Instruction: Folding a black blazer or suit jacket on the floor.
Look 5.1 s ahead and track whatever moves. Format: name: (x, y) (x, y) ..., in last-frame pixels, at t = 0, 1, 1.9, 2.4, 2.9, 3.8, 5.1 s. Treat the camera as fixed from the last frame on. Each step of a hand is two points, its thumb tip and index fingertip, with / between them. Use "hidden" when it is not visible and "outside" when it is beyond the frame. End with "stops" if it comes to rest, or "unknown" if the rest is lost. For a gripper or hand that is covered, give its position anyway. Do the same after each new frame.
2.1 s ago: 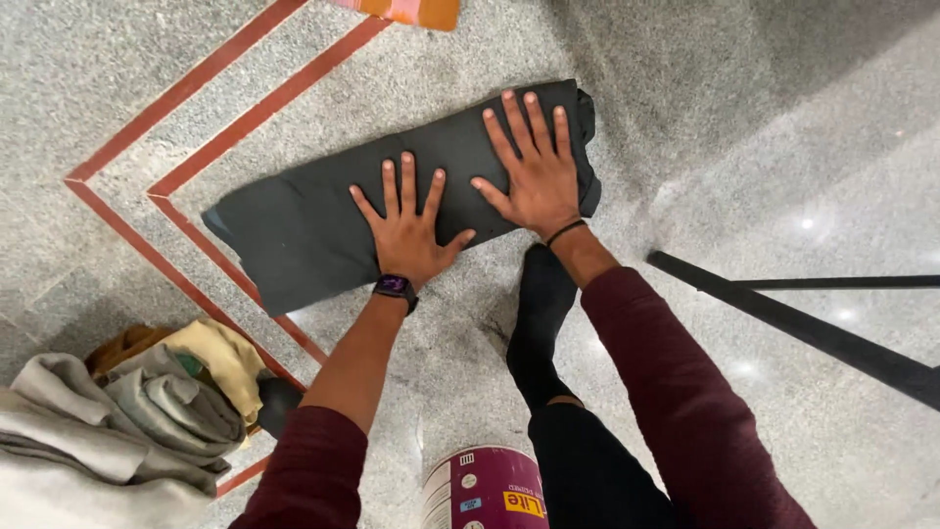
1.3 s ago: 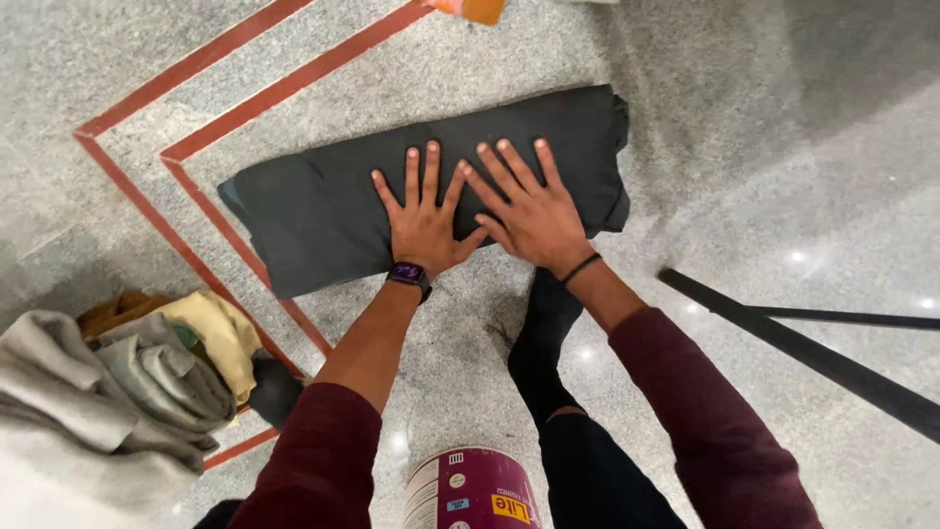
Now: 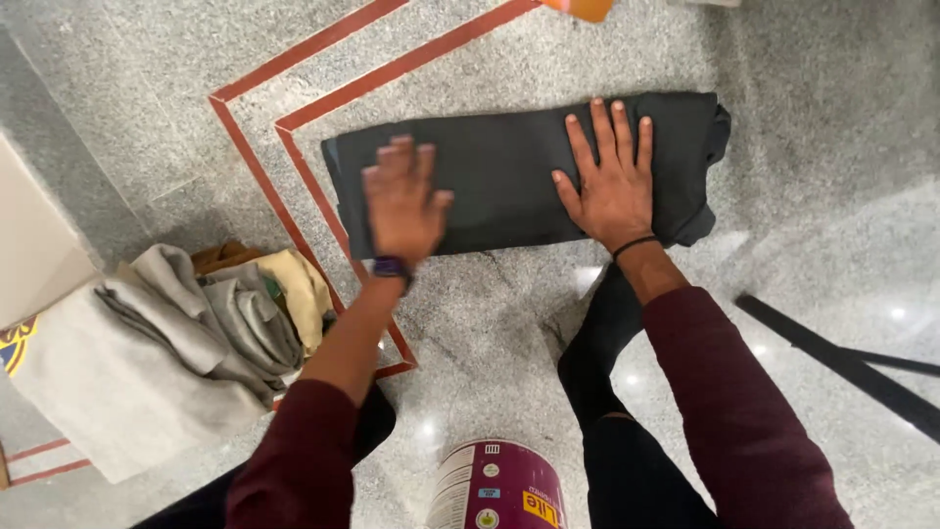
black garment: (521, 176) (524, 172) (512, 179) (518, 184) (512, 184) (449, 188) (405, 176)
left hand: (455, 196)/(436, 148) (484, 175)/(457, 128) (467, 188)/(449, 144) (467, 191)/(450, 147) (538, 182)/(522, 130) (467, 171)/(491, 146) (365, 154)/(308, 151)
right hand: (557, 171)/(574, 115) (562, 167)/(579, 114) (618, 161)/(701, 108) (657, 197)/(680, 162) (654, 200)/(679, 159) (474, 215)/(521, 144) (403, 228)/(394, 203)

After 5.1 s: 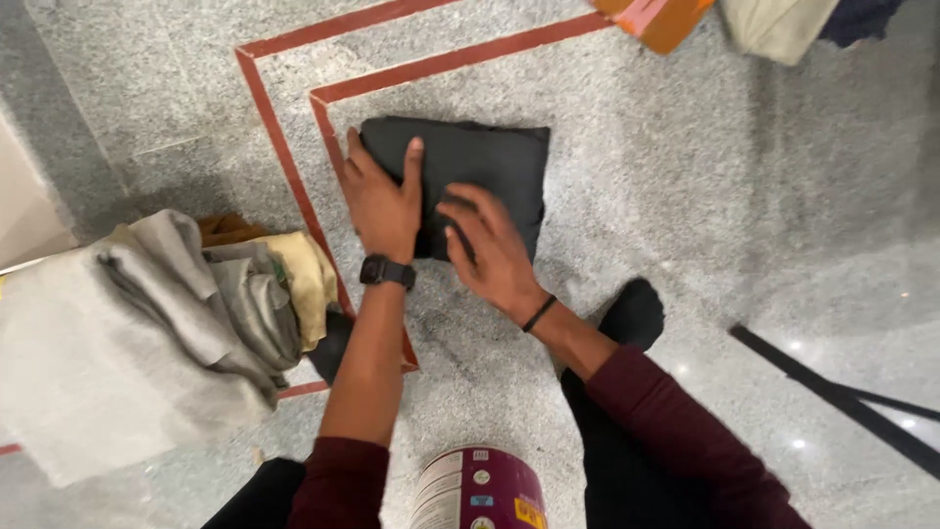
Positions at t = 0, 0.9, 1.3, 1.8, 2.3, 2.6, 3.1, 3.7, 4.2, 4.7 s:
black garment: (458, 179) (462, 204) (473, 226) (443, 413) (470, 503) outside outside outside outside outside
left hand: (418, 149)/(348, 132) (385, 180)/(355, 157) (386, 183)/(385, 166) (288, 281)/(374, 228) (301, 406)/(384, 286) outside/(490, 434) outside outside outside/(456, 461) outside/(539, 476)
right hand: (448, 235)/(443, 206) (518, 217)/(538, 188) (518, 262)/(514, 216) outside/(499, 490) outside/(571, 486) outside/(563, 388) outside outside outside outside

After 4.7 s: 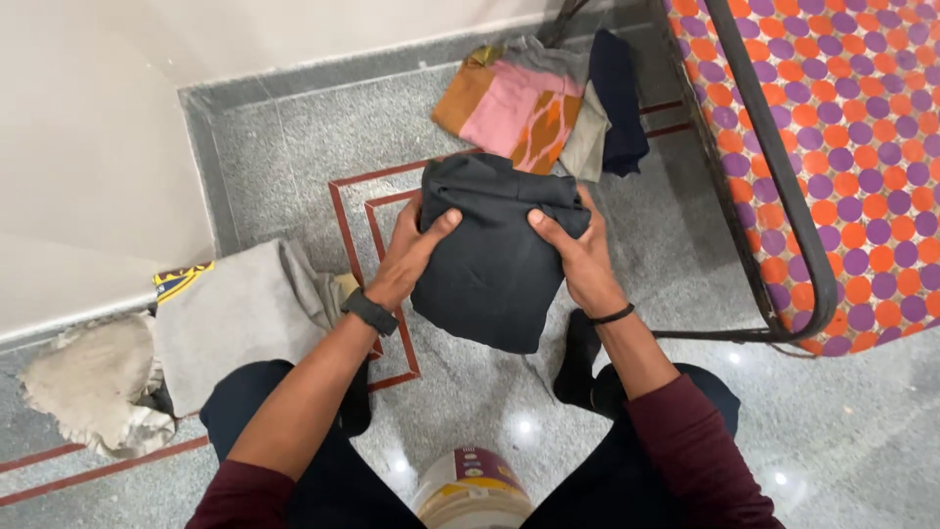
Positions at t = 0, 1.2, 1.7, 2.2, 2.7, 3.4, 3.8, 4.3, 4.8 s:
black garment: (495, 250) (415, 261) (305, 306) (225, 325) (218, 314) (174, 324) (220, 326) (206, 343) (210, 314)
left hand: (454, 215)/(450, 187) (478, 248)/(452, 227) (363, 253)/(336, 239) (318, 288)/(278, 258) (366, 276)/(336, 243) (362, 242)/(334, 207) (362, 241)/(337, 210) (380, 247)/(358, 223) (455, 257)/(435, 221)
right hand: (531, 216)/(539, 193) (467, 306)/(465, 204) (362, 311)/(366, 283) (289, 308)/(304, 292) (248, 288)/(265, 271) (187, 286)/(182, 243) (190, 344)/(188, 305) (205, 341)/(205, 301) (339, 317)/(322, 285)

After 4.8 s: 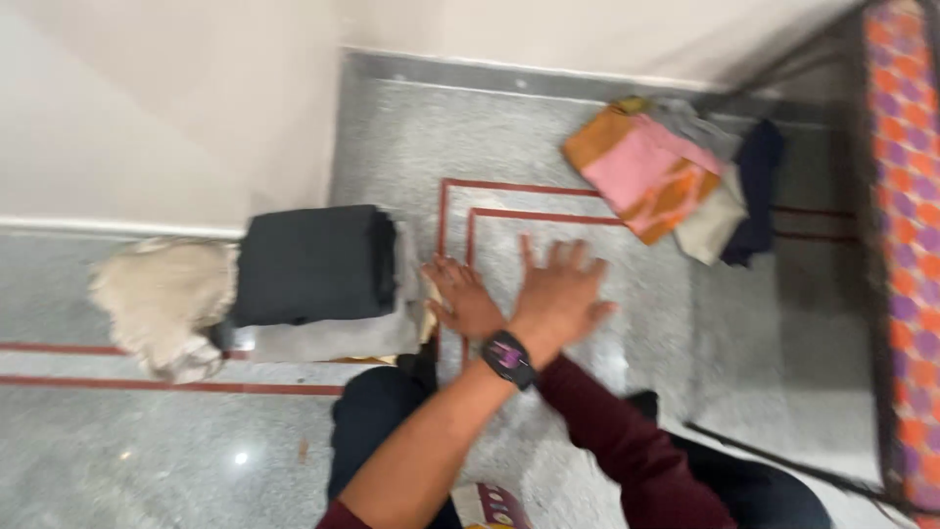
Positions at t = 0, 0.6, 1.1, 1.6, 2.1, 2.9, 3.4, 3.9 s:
pink, orange and gray patterned cloth: (646, 168) (646, 168) (673, 160) (684, 155) (680, 163) (619, 243) (618, 251) (603, 233)
left hand: (607, 306)/(596, 261) (639, 350)/(637, 308) (642, 346)/(634, 304) (643, 348)/(633, 306) (635, 344)/(630, 301) (632, 340)/(632, 296) (630, 334)/(629, 291) (629, 332)/(627, 288)
right hand: (434, 303)/(428, 264) (655, 230)/(676, 233) (690, 221)/(696, 220) (702, 208)/(704, 211) (701, 213)/(705, 220) (673, 230)/(669, 238) (653, 215)/(653, 212) (623, 193)/(623, 179)

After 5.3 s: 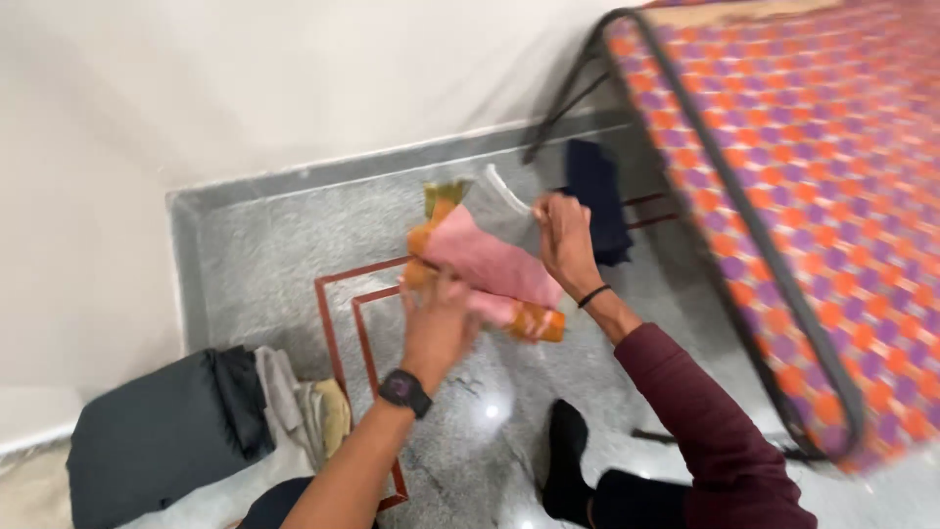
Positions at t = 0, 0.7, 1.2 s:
pink, orange and gray patterned cloth: (488, 257) (609, 351) (626, 344)
left hand: (480, 322)/(466, 276) (506, 312)/(498, 285) (574, 294)/(589, 284)
right hand: (542, 211)/(540, 209) outside (910, 368)/outside

